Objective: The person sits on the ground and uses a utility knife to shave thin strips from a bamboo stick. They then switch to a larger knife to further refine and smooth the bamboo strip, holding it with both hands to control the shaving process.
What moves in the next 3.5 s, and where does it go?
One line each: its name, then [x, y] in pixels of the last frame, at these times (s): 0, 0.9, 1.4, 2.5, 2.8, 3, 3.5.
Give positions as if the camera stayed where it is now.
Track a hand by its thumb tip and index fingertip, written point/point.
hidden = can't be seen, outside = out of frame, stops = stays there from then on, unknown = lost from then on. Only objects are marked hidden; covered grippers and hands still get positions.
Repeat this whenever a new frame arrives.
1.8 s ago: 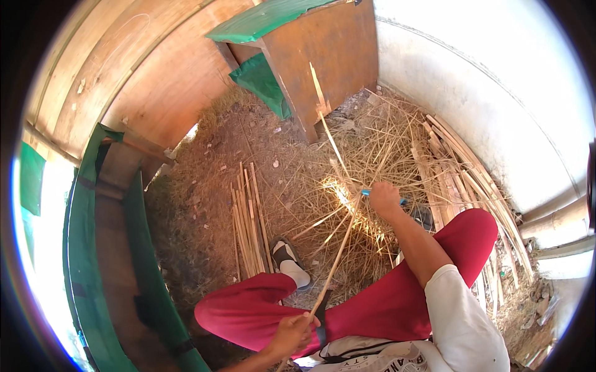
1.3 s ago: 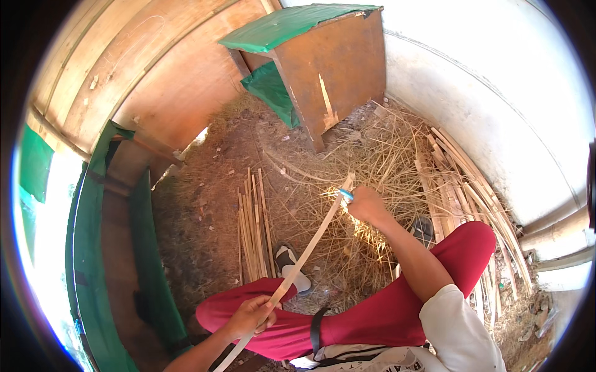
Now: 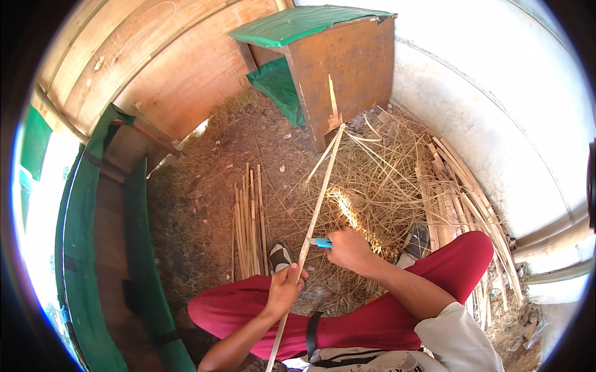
long bamboo strip: [304, 253] [317, 295] [320, 295] [310, 265] stops
blue utility knife: [335, 245] [377, 203] [375, 201] [353, 228] [344, 238] [343, 238] [347, 245]
left hand: [295, 265]/[304, 279] [304, 305]/[310, 323] [309, 313]/[310, 325] [302, 291]/[296, 293] [301, 291]/[294, 294] [298, 291]/[293, 294] [300, 289]/[302, 299]
right hand: [333, 247]/[333, 245] [369, 203]/[374, 202] [372, 206]/[375, 209] [337, 231]/[351, 238] [332, 240]/[342, 244] [332, 240]/[340, 244] [341, 248]/[344, 248]

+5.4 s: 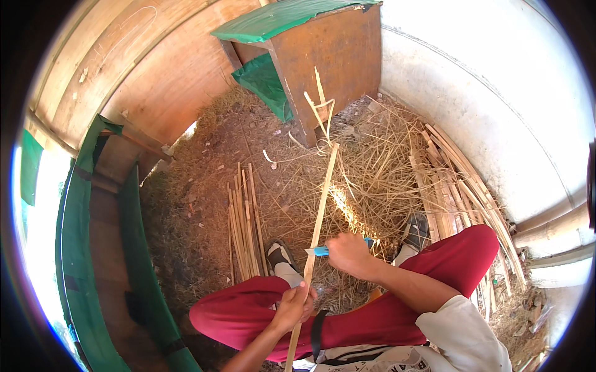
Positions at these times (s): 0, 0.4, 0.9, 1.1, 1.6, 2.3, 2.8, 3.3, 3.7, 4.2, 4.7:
long bamboo strip: [310, 262] [320, 266] [321, 300] [315, 298] [307, 265] [317, 261] [332, 285] [321, 291] [271, 258] [250, 214] [296, 173]
blue utility knife: [339, 248] [349, 229] [377, 209] [374, 213] [335, 247] [347, 240] [370, 208] [371, 207] [339, 235] [381, 322] [385, 334]
left hand: [303, 282]/[314, 298] [317, 293]/[319, 309] [311, 325]/[313, 335] [301, 323]/[307, 339] [298, 279]/[309, 290] [314, 276]/[320, 287] [325, 306]/[327, 318] [311, 314]/[314, 324] [263, 286]/[255, 275] [233, 224]/[234, 220] [292, 173]/[288, 176]
right hand: [335, 252]/[337, 250] [346, 226]/[349, 229] [370, 209]/[373, 209] [372, 223]/[374, 223] [337, 251]/[335, 247] [340, 241]/[343, 242] [364, 206]/[367, 207] [360, 214]/[366, 213] [332, 245]/[343, 245] [370, 334]/[367, 323] [438, 296]/[442, 293]

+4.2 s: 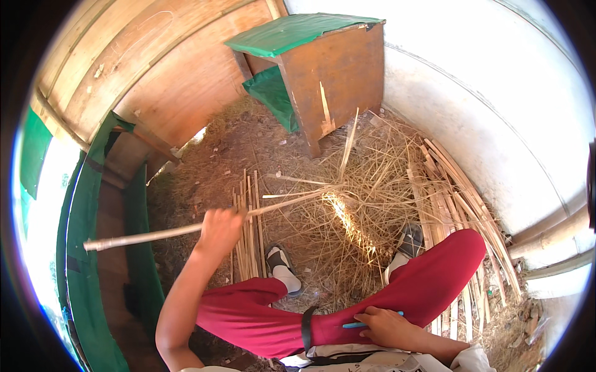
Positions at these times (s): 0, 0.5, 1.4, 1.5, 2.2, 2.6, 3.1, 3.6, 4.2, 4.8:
long bamboo strip: [253, 213] [297, 179] [323, 154] [320, 150] [314, 146] [320, 146] [328, 149] stops
large dark-bladed knife: hidden hidden hidden hidden hidden [438, 323] [465, 307] [435, 151] [365, 220] [364, 226]
left hand: [237, 222]/[238, 218] [293, 179]/[290, 181] [312, 147]/[313, 146] [308, 137]/[307, 139] [307, 131]/[299, 137] [312, 128]/[306, 135] [329, 130]/[321, 133] [334, 128]/[326, 130] [325, 128]/[317, 130] [325, 126]/[319, 129]
right hand: [359, 331]/[357, 321] [431, 305]/[436, 303] unknown

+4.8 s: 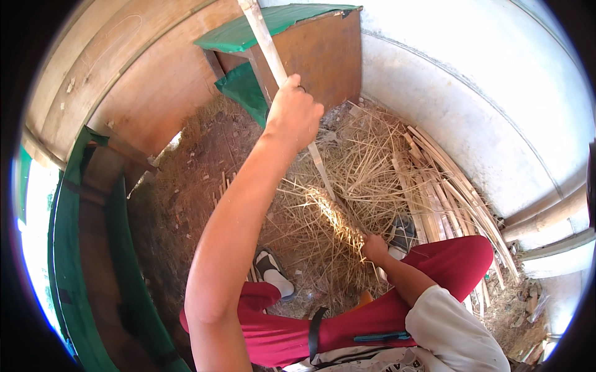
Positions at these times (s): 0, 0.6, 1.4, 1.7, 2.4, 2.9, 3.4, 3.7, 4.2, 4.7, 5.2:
long bamboo strip: [311, 145] [311, 145] [312, 155] [310, 160] [305, 160] [302, 159] [306, 161] [301, 163] [281, 172] [180, 168] [206, 204]
large dark-bladed knife: [352, 220] [352, 193] [345, 197] [348, 220] [349, 219] [353, 224] [351, 209] [353, 216] [347, 219] [344, 213] [497, 189]
left hand: [303, 120]/[297, 124] [303, 128]/[296, 131] [314, 135]/[310, 137] [311, 138]/[306, 139] [303, 137]/[300, 136] [297, 137]/[296, 135] [305, 138]/[302, 136] [297, 141]/[294, 139] [270, 166]/[264, 163] [134, 201]/[131, 202] [171, 246]/[169, 245]
right hand: [364, 234]/[369, 239] [363, 213]/[361, 227] [361, 221]/[363, 229] [359, 239]/[365, 248] [358, 237]/[364, 249] [364, 239]/[369, 246] [361, 222]/[367, 235] [361, 233]/[367, 243] [358, 235]/[364, 246] [354, 225]/[355, 236] [493, 238]/[481, 245]

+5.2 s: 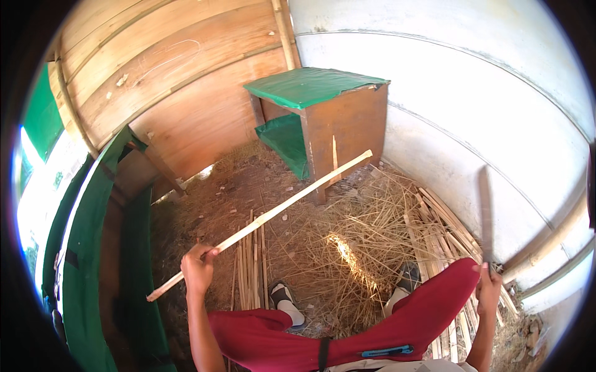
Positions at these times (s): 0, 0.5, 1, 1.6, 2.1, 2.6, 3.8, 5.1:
long bamboo strip: [256, 223] [276, 230] [274, 228] [270, 229] [277, 208] [322, 225] [349, 205] [336, 213]
large dark-bladed knife: [486, 226] [448, 343] hidden hidden hidden hidden hidden hidden
left hand: [215, 251]/[213, 250] [232, 255]/[230, 254] [235, 256]/[234, 254] [244, 250]/[241, 247] [257, 227]/[251, 222] [288, 239]/[282, 231] [229, 231]/[220, 225] [215, 235]/[216, 234]
right hand: [485, 263]/[475, 273] [455, 343]/[442, 352] [442, 354]/[441, 363] [508, 264]/[488, 279] [405, 180]/[388, 174] [382, 198]/[372, 201] [416, 188]/[414, 187] [416, 189]/[414, 187]

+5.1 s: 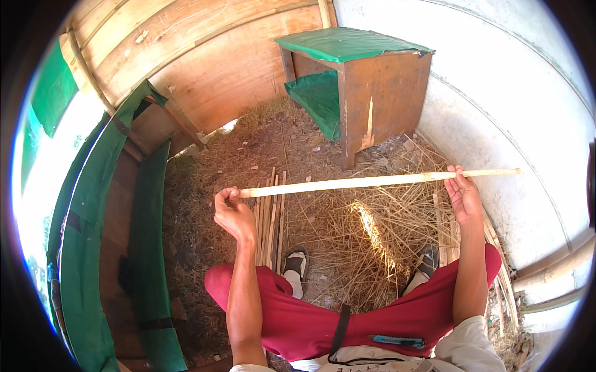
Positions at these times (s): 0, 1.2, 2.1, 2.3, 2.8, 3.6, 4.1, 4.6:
long bamboo strip: [372, 181] [373, 184] [382, 180] [383, 179] [385, 179] [390, 184] [439, 171] [420, 168]
left hand: [231, 193]/[233, 192] [223, 192]/[225, 195] [233, 192]/[227, 188] [245, 190]/[243, 185] [250, 191]/[253, 187] [232, 192]/[235, 191] [269, 196]/[264, 203] [425, 121]/[401, 90]
right hand: [459, 170]/[456, 167] [463, 170]/[461, 165] [465, 171]/[462, 169] [469, 170]/[464, 165] [473, 172]/[467, 162] [472, 173]/[466, 162] [460, 166]/[454, 156] [417, 177]/[413, 162]

